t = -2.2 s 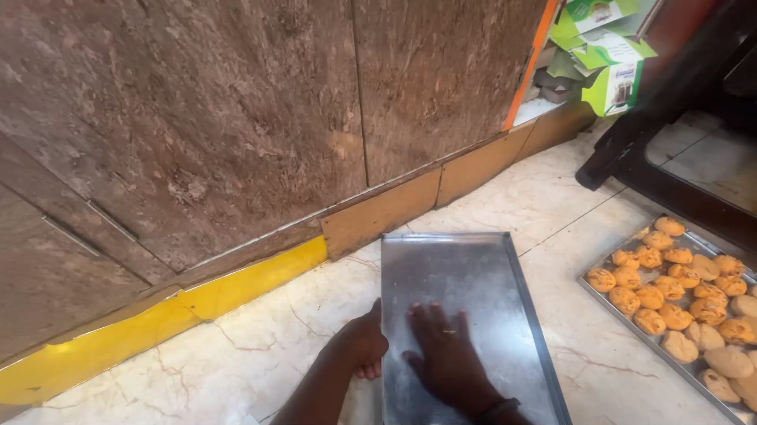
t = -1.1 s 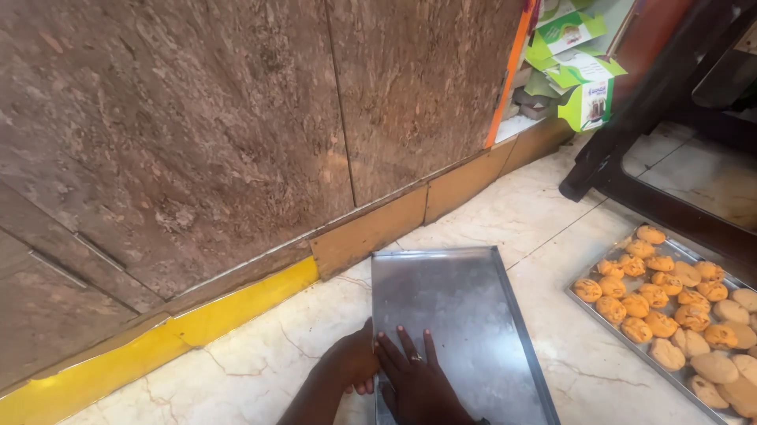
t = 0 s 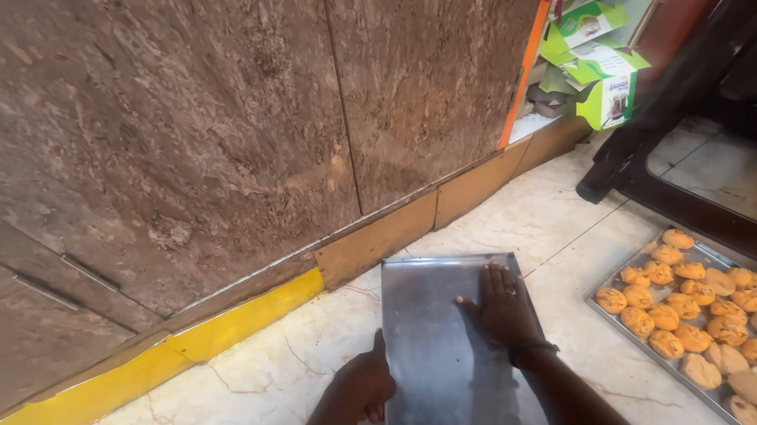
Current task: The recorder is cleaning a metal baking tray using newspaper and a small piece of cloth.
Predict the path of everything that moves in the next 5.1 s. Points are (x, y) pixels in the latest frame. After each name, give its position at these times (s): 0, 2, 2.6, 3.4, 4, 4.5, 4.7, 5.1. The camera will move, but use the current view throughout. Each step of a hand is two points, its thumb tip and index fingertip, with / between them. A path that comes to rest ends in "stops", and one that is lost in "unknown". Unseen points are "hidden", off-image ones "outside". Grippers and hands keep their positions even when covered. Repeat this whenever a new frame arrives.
empty metal baking tray: (459, 348) hidden (464, 351) (472, 370) (465, 377) stops
right hand: (460, 301)/(488, 267) (391, 303)/(400, 271) (470, 304)/(506, 273) (544, 346)/(532, 334) (441, 312)/(392, 314) (340, 323)/(334, 296) (360, 366)/(366, 335) (433, 396)/(429, 388)

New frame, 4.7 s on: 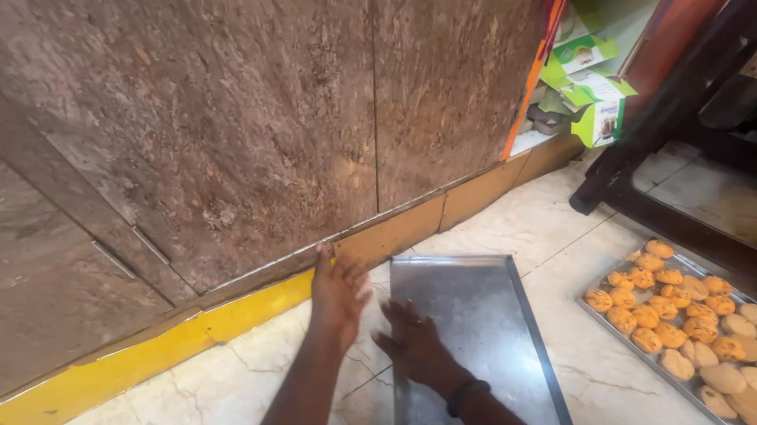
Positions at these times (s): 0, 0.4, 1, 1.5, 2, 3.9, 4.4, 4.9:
empty metal baking tray: (468, 347) (468, 347) (468, 347) (469, 347) (480, 335) (481, 345) stops
left hand: (313, 251)/(351, 255) (369, 279)/(372, 285) (400, 319)/(395, 309) (400, 363)/(390, 354) (435, 308)/(430, 302) (406, 339)/(395, 326) (407, 340)/(392, 320) (403, 333)/(393, 323)
right hand: (380, 337)/(384, 312) (443, 364)/(439, 358) (502, 371)/(494, 357) (550, 359)/(551, 356) (552, 353)/(548, 357) unknown

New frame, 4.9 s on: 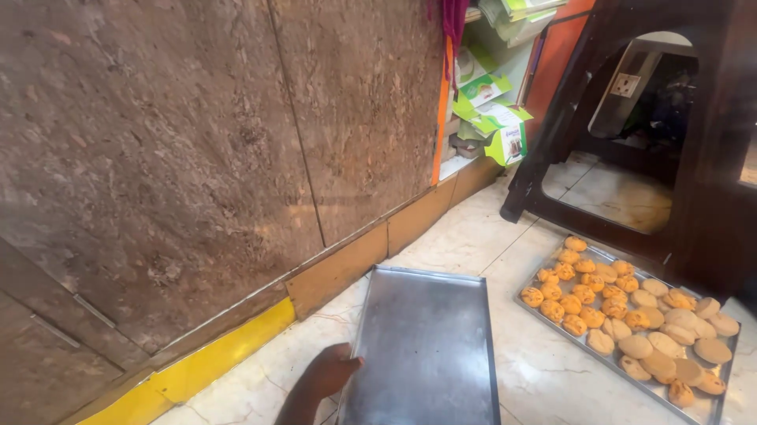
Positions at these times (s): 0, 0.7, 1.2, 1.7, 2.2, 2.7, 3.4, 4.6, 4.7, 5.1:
empty metal baking tray: (423, 357) (446, 268) stops
folded newspaper: hidden (409, 318) (411, 324) (463, 339) (469, 336) (424, 345) (427, 281) (426, 343) stops
left hand: (361, 360)/(352, 352) (378, 308)/(386, 316) (390, 326)/(384, 323) (423, 338)/(421, 335) (423, 346)/(426, 340) (364, 317)/(364, 301) (347, 208)/(366, 198) (424, 299)/(433, 276) stops

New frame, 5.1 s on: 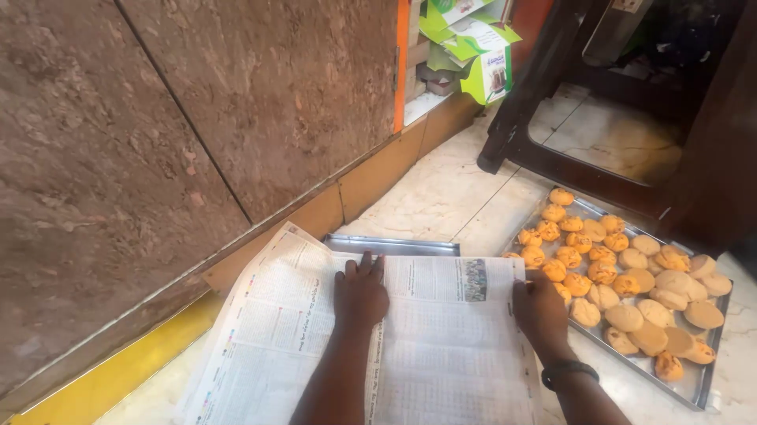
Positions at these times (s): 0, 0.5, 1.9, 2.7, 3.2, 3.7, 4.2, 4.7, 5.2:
folded newspaper: (376, 342) (375, 345) (370, 356) (374, 354) (375, 356) (375, 361) (300, 350) (316, 374) (317, 362)
torn newspaper sheet: hidden hidden hidden hidden hidden hidden (492, 341) (513, 358) (508, 385)
left hand: (377, 287)/(379, 256) (373, 289)/(378, 257) (370, 300)/(373, 272) (374, 300)/(373, 271) (374, 303)/(369, 272) (375, 358)/(367, 317) (376, 358)/(365, 318) (329, 346)/(323, 293) (250, 377)/(228, 360)
right hand: (518, 280)/(520, 281) (514, 279)/(517, 287) (514, 317)/(516, 329) (530, 324)/(529, 346) (525, 321)/(525, 349) (533, 336)/(533, 338) (577, 330)/(580, 329) (588, 310)/(580, 321) (558, 322)/(544, 329)

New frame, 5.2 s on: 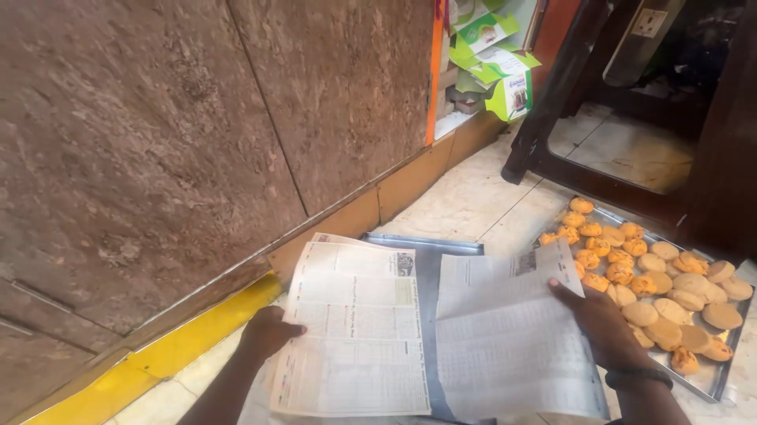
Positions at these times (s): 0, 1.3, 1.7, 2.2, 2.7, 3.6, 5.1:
folded newspaper: (352, 331) outside stops
torn newspaper sheet: (515, 336) (493, 291) (455, 327) (493, 329) (473, 326) (408, 297) (398, 339)
left hand: (300, 331)/(282, 319) outside (372, 305)/(351, 262) (432, 335)/(424, 313) (438, 338)/(438, 302) (342, 304)/(348, 285) (342, 290)/(350, 285)
right hand: (555, 282)/(546, 293) (532, 263)/(519, 268) (477, 284)/(459, 273) (493, 280)/(475, 273) (482, 280)/(455, 285) (496, 277)/(482, 294) (429, 319)/(424, 288)

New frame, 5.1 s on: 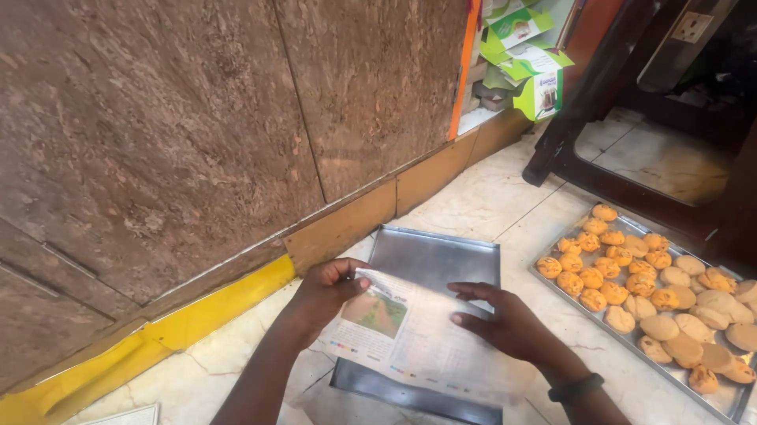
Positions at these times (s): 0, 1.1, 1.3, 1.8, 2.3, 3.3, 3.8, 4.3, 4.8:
torn newspaper sheet: (420, 336) (439, 363) (443, 363) (436, 369) (427, 355) (433, 314) (494, 300) (465, 356) (452, 353)
small newspaper piece with green picture: hidden hidden hidden hidden hidden hidden (313, 328) (303, 349) (295, 329)
left hand: (367, 282)/(375, 278) (425, 314)/(422, 314) (432, 319)/(425, 317) (428, 315)/(429, 320) (392, 307)/(388, 305) (363, 281)/(364, 286) (298, 294)/(286, 296) (348, 318)/(343, 308) (356, 329)/(346, 321)
right hand: (454, 319)/(449, 287) (440, 324)/(439, 315) (441, 322)/(440, 314) (438, 325)/(442, 318) (467, 326)/(467, 318) (508, 274)/(504, 285) (534, 271)/(520, 273) (491, 300)/(496, 293) (464, 327)/(461, 322)

